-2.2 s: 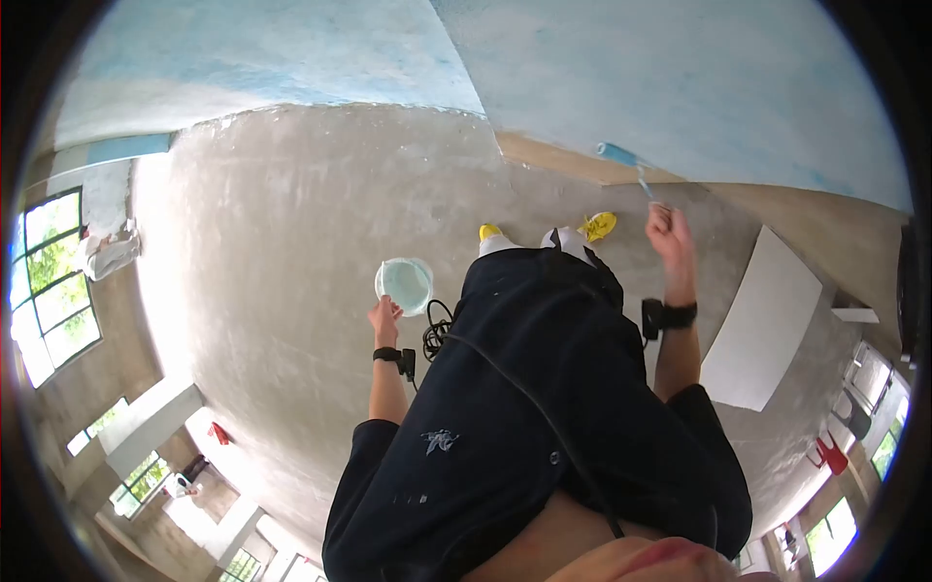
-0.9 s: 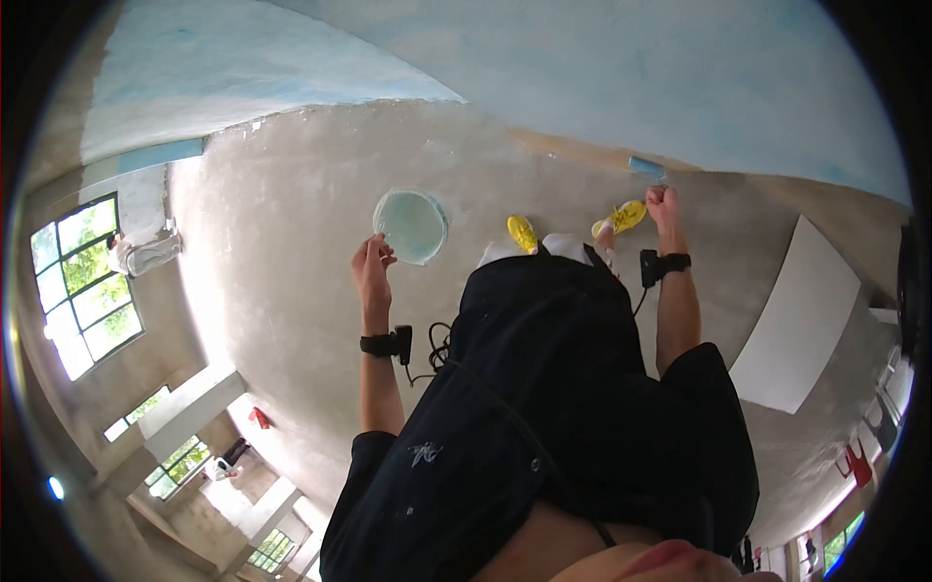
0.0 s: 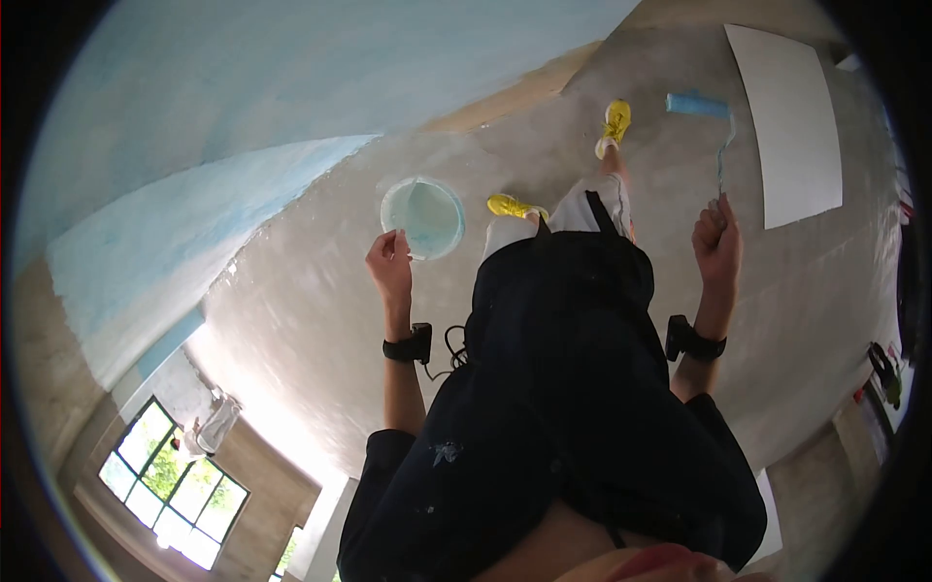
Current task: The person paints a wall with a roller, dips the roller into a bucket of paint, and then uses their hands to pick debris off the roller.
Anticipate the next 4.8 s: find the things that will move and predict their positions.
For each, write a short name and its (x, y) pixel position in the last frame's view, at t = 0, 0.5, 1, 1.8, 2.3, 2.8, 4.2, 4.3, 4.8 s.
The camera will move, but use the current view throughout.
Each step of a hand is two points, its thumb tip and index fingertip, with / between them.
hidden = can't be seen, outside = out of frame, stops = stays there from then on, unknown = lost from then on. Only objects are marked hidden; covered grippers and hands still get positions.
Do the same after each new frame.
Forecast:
small blue paint roller: (702, 106) (626, 83) (621, 130) (579, 126) (593, 138) (641, 151) (601, 197) (598, 201) (657, 109)
small plastic paint bucket: (422, 218) (465, 186) (580, 156) (587, 187) (594, 200) (651, 210) (627, 224) (611, 228) (523, 201)
left hand: (401, 233)/(403, 234) (434, 202)/(432, 200) (520, 134)/(513, 131) (563, 160)/(555, 151) (593, 169)/(573, 154) (676, 185)/(649, 165) (594, 181)/(600, 165) (571, 189)/(579, 172) (481, 185)/(486, 177)
right hand: (725, 194)/(723, 221) (731, 176)/(742, 212) (716, 216)/(737, 256) (684, 212)/(712, 242) (684, 216)/(717, 237) (698, 224)/(724, 243) (737, 294)/(755, 299) (735, 295)/(754, 301) (762, 268)/(766, 285)

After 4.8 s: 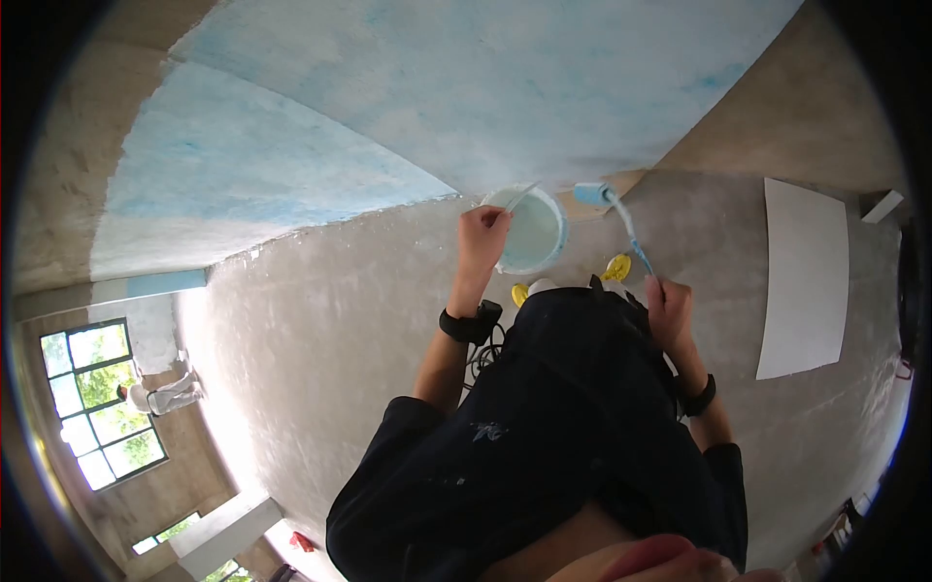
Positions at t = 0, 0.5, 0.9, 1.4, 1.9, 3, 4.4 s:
small blue paint roller: (593, 194) (605, 189) (593, 172) (615, 209) (629, 195) (617, 200) (583, 213)
small plastic paint bucket: (524, 230) (458, 289) (450, 335) (473, 378) (467, 374) (477, 383) (478, 386)
left hand: (507, 214)/(511, 214) (452, 287)/(453, 291) (442, 333)/(445, 335) (455, 386)/(459, 387) (456, 379)/(459, 381) (466, 390)/(470, 391) (467, 395)/(469, 395)
right hand: (647, 278)/(657, 297) (628, 232)/(634, 250) (616, 208)/(622, 223) (626, 223)/(637, 230) (667, 226)/(679, 239) (655, 231)/(658, 240) (610, 231)/(615, 233)

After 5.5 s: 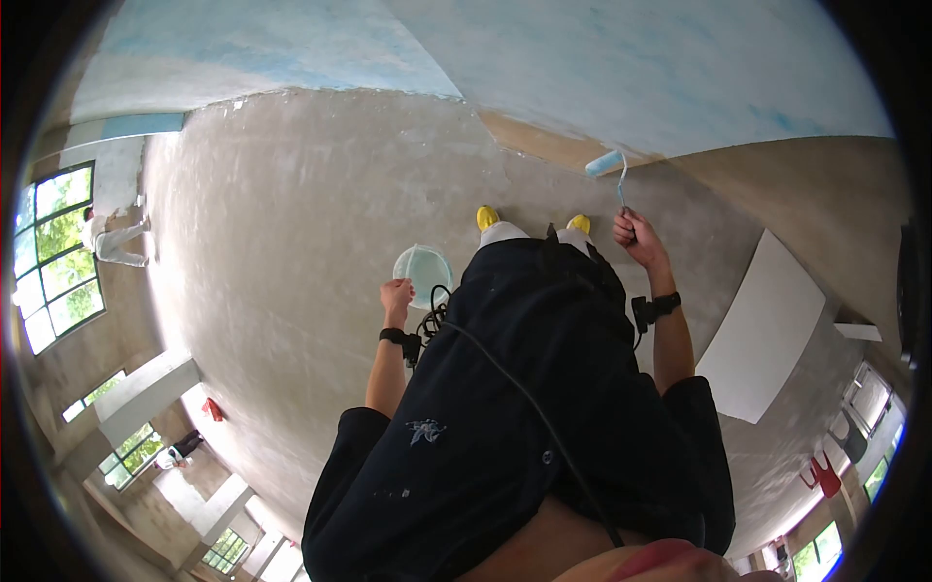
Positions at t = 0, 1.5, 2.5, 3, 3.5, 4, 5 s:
small blue paint roller: (606, 163) (615, 155) (668, 159) (664, 158) (660, 152) (670, 158) (675, 166)
right hand: (626, 209)/(624, 217) (625, 193)/(625, 204) (679, 197)/(684, 216) (671, 194)/(676, 212) (666, 192)/(672, 209) (674, 191)/(676, 208) (669, 197)/(670, 214)

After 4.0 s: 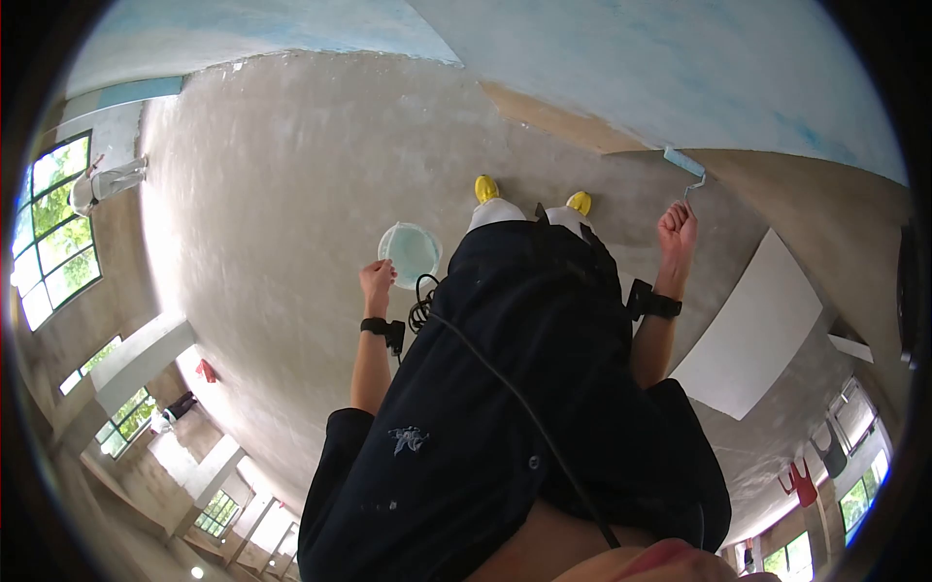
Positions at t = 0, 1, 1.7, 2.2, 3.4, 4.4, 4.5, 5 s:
small blue paint roller: (686, 163) (690, 173) (679, 171) (683, 164) (684, 167) (632, 133) (643, 131) (687, 137)
right hand: (686, 198)/(686, 217) (680, 205)/(678, 222) (674, 198)/(675, 216) (682, 204)/(682, 222) (678, 200)/(678, 218) (645, 156)/(652, 172) (656, 169)/(664, 185) (700, 196)/(703, 221)

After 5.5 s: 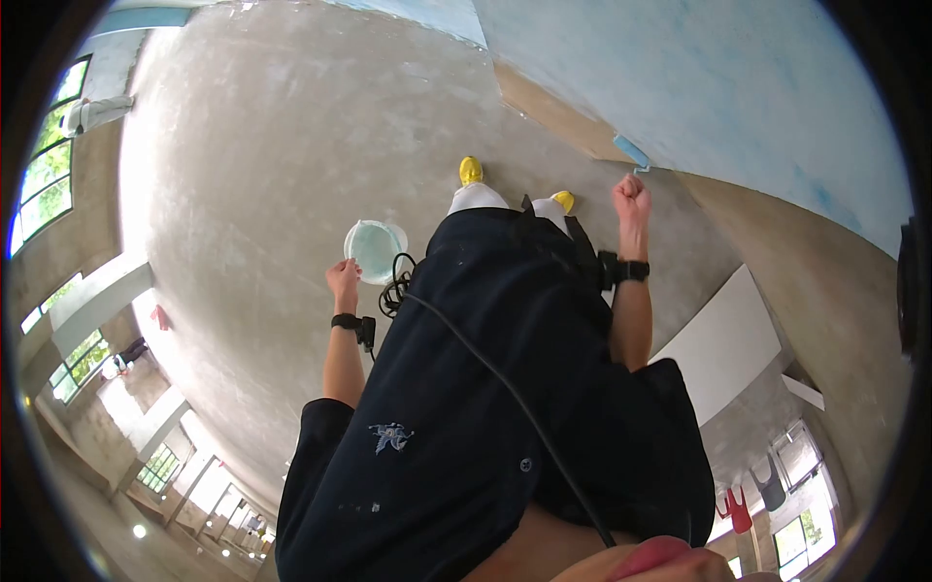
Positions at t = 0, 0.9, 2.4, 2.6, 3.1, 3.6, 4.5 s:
small blue paint roller: (632, 151) (686, 173) (635, 140) (678, 131) (788, 136) (831, 135) hidden
small plastic paint bucket: (376, 252) (374, 245) (350, 246) (341, 246) (365, 210) (369, 205) (365, 224)
left hand: (352, 257)/(355, 259) (348, 253)/(351, 255) (322, 255)/(325, 256) (323, 252)/(325, 253) (342, 216)/(345, 217) (353, 210)/(355, 210) (352, 228)/(353, 230)
right hand: (636, 171)/(639, 189) (683, 220)/(683, 242) (643, 157)/(646, 172) (683, 182)/(686, 206) (739, 233)/(716, 260) (763, 205)/(721, 219) (841, 200)/(792, 197)

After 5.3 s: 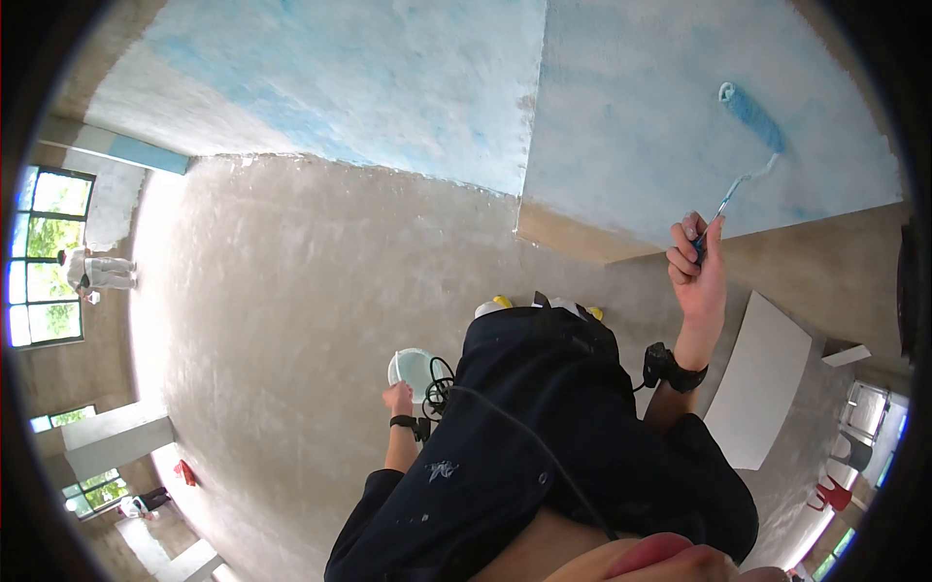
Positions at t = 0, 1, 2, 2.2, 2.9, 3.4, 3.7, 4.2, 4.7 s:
small blue paint roller: (753, 118) (745, 115) (728, 127) (719, 132) (710, 141) (720, 133) (729, 128) (729, 129) (724, 134)
right hand: (721, 215)/(695, 238) (717, 254)/(708, 261) (694, 267)/(694, 267) (688, 270)/(688, 269) (681, 280)/(684, 277) (688, 274)/(690, 273) (692, 271)/(695, 267) (692, 269)/(692, 269) (673, 264)/(675, 258)

